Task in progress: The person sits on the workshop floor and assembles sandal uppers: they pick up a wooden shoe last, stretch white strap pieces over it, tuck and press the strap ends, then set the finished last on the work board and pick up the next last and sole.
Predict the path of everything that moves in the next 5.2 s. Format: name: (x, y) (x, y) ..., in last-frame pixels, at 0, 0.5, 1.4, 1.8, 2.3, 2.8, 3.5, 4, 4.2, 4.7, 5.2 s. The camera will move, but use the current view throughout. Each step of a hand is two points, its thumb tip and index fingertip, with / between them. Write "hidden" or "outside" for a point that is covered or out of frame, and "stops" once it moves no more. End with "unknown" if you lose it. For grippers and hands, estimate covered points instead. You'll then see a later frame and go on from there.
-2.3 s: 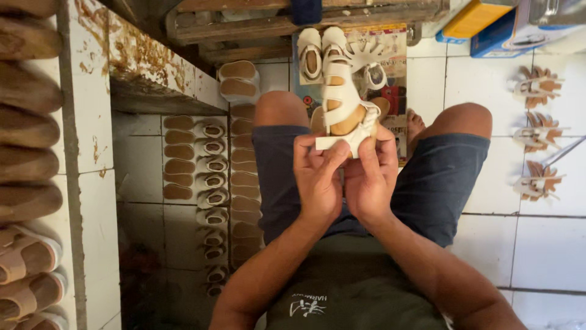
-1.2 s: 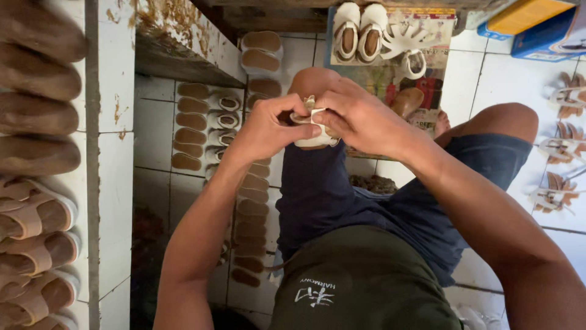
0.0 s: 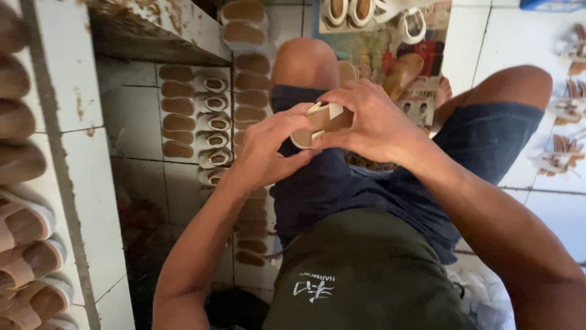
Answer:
white sandal on wooden last: (322, 124) (332, 133) (352, 98) (347, 99) (350, 117) (326, 106) (317, 126) (331, 130) (322, 129) (377, 63) (346, 48)
left hand: (313, 151)/(310, 122) (315, 157)/(310, 145) (304, 142)/(331, 138) (308, 124)/(352, 124) (320, 133)/(362, 130) (308, 135)/(291, 123) (315, 146)/(309, 133) (315, 148)/(304, 140) (321, 145)/(308, 131) (362, 119)/(328, 60) (338, 88)/(312, 26)
right hand: (317, 145)/(324, 99) (324, 132)/(317, 106) (348, 67)/(334, 64) (336, 63)/(327, 81) (345, 92)/(369, 96) (332, 121)/(326, 69) (329, 114)/(318, 114) (316, 125)/(305, 98) (327, 116)/(320, 83) (390, 96)/(386, 47) (358, 83)/(377, 31)

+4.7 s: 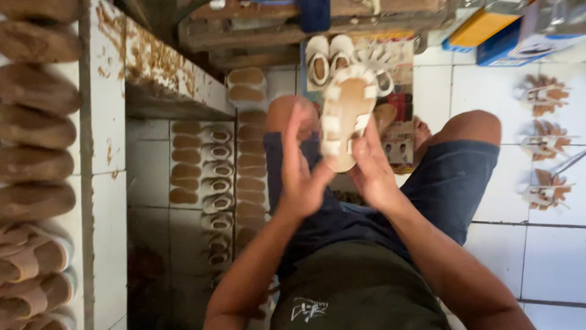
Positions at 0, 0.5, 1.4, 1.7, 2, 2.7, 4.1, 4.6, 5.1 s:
white sandal on wooden last: (348, 117) (322, 108) (302, 123) (339, 119) (340, 127) (287, 129) (273, 147) (296, 146) (333, 157)
left hand: (340, 161)/(308, 117) (318, 137)/(295, 93) (275, 102)/(305, 95) (317, 136)/(302, 100) (336, 146)/(333, 113) (276, 132)/(277, 110) (229, 131)/(268, 104) (256, 140)/(269, 117) (311, 152)/(326, 133)
right hand: (360, 142)/(355, 105) (335, 133)/(345, 94) (336, 152)/(343, 122) (357, 140)/(363, 104) (362, 143)/(356, 111) (302, 121)/(293, 91) (308, 189)/(305, 162) (342, 168)/(328, 163) (350, 149)/(355, 111)

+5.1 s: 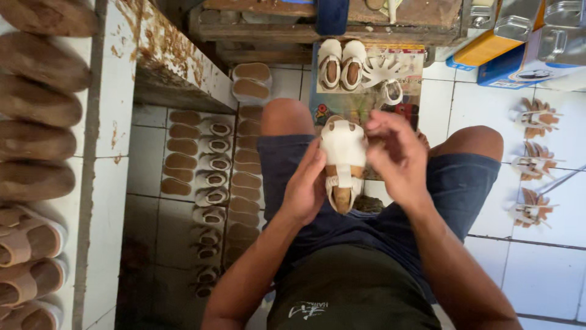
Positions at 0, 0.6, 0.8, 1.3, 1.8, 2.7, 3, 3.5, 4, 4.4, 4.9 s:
white sandal on wooden last: (343, 160) (342, 161) (340, 163) (336, 155) (274, 152) (243, 180) (219, 175) (364, 125) (418, 137) (433, 119) (411, 65)
white multi-strap sandal upper: (385, 77) (385, 77) (385, 77) (385, 77) (385, 77) (385, 77) (385, 77) (385, 77) (385, 77) (385, 114) (355, 138)
left hand: (323, 154)/(338, 136) (334, 161)/(332, 140) (331, 160)/(331, 141) (328, 153)/(327, 134) (256, 148)/(275, 129) (230, 185)/(234, 161) (211, 178)/(210, 165) (361, 150)/(345, 120) (397, 115)/(389, 98) (387, 139)/(382, 132) (358, 176)/(355, 167)
right hand: (364, 154)/(371, 116) (353, 175)/(359, 131) (351, 174)/(360, 133) (357, 172)/(353, 164) (352, 152)/(349, 138) (316, 188)/(307, 163) (374, 161)/(372, 143) (366, 157)/(384, 118) (424, 150)/(431, 134) (437, 122)/(432, 115) (403, 78)/(422, 64)

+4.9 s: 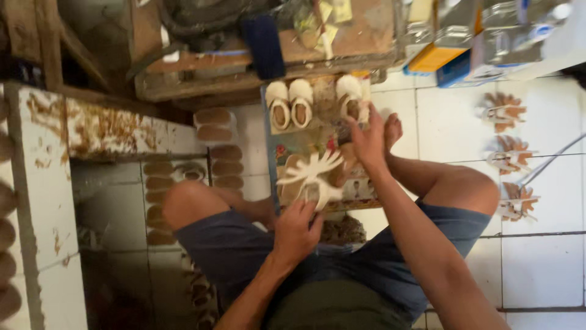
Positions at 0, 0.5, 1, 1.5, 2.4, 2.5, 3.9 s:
white multi-strap sandal upper: (313, 174) (384, 180) (319, 153) (338, 155) (334, 164) stops
bare wooden shoe last: (346, 159) (346, 159) (346, 159) (346, 159) (347, 183) (339, 176) (232, 108)
tan insole with white edge: (293, 179) (293, 179) (296, 170) (280, 165) (313, 171) (326, 193) (233, 102)
left hand: (321, 215)/(316, 206) (338, 189)/(328, 174) (304, 180)/(284, 159) (299, 163)/(283, 155) (310, 172)/(310, 154) (322, 184)/(317, 161) (230, 125)/(201, 96)
right hand: (346, 111)/(364, 93) (362, 186)/(359, 177) (319, 152)/(347, 128) (330, 173)/(360, 135) (356, 210)/(360, 193) (352, 208)/(360, 188) (332, 113)/(346, 97)

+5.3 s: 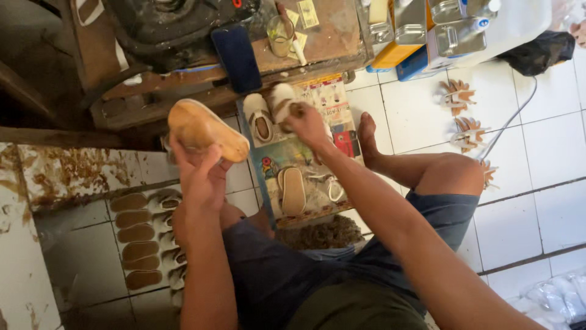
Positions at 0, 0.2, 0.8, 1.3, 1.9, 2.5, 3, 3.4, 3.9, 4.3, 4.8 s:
white sandal on wooden last: hidden (319, 145) (319, 145) (319, 145) (316, 151) (287, 104) (288, 114) stops
white sandal on wooden last: (258, 117) (258, 117) (255, 111) (310, 97) (312, 106) stops
white sandal on wooden last: (285, 105) (334, 90) (335, 100) stops
white multi-strap sandal upper: (330, 181) (330, 181) (330, 181) (330, 181) (330, 181) (330, 181) (330, 181) (330, 181) (330, 181) (340, 184) (344, 244)
bare wooden shoe last: (207, 131) (206, 135) (212, 130) (217, 130) (222, 130) (219, 132) (269, 155) (309, 175) (256, 181) (269, 184) (301, 222)
tan insole with white edge: (214, 120) (214, 124) (220, 121) (224, 118) (229, 119) (226, 122) (261, 119) (296, 144) (289, 172) (284, 191) (287, 185)
left hand: (216, 148)/(180, 124) (217, 155)/(177, 126) (225, 150)/(184, 122) (232, 149)/(187, 118) (237, 147)/(193, 115) (235, 148)/(190, 119) (288, 185)/(239, 134) (330, 213)/(283, 150) (270, 207)/(230, 168) (272, 204)/(243, 168) (321, 261)/(269, 188)
right hand: (279, 111)/(290, 97) (325, 104)/(337, 90) (241, 130)/(245, 91) (298, 108)/(321, 73) (304, 146)/(318, 135) (280, 120)/(280, 102) (294, 191)/(297, 154) (327, 200)/(336, 175) (338, 195)/(342, 178) (329, 203)/(331, 195) (332, 225)/(340, 212)

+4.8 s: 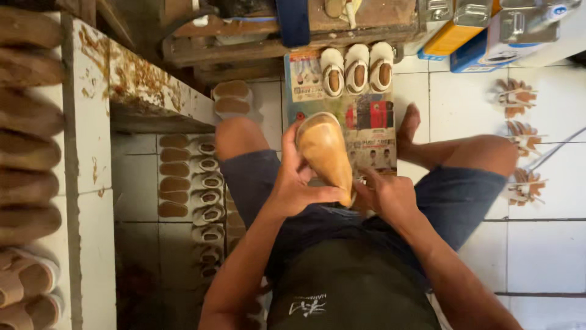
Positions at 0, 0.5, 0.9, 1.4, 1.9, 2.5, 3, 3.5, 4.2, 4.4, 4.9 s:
white multi-strap sandal upper: (362, 183) (403, 147) (385, 136) (350, 139) (365, 126) (370, 180) (362, 214) (359, 240) (362, 234) (361, 235) (357, 237)
bare wooden shoe last: (325, 156) (355, 148) (337, 130) (331, 124) (360, 155) (365, 203) (358, 242) (355, 265) (357, 269) (357, 271) (355, 275)
tan insole with white edge: (320, 117) (350, 104) hidden hidden hidden hidden hidden hidden hidden hidden hidden
left hand: (336, 193)/(302, 121) (370, 195)/(329, 110) (354, 167)/(311, 101) (343, 151)/(329, 116) (363, 171)/(349, 123) (365, 225)/(359, 160) (362, 265)/(354, 199) (358, 297)/(346, 224) (354, 258)/(350, 234) (353, 257)/(350, 233) (354, 268)/(346, 235)
right hand: (354, 184)/(364, 173) (359, 179)/(386, 152) (376, 167)/(393, 152) (365, 185)/(375, 175) (353, 177)/(374, 177) (375, 187)/(375, 182) (364, 227)/(369, 221) (360, 255)/(363, 226) (362, 258)/(358, 242) (364, 259)/(357, 234) (359, 259)/(355, 245)

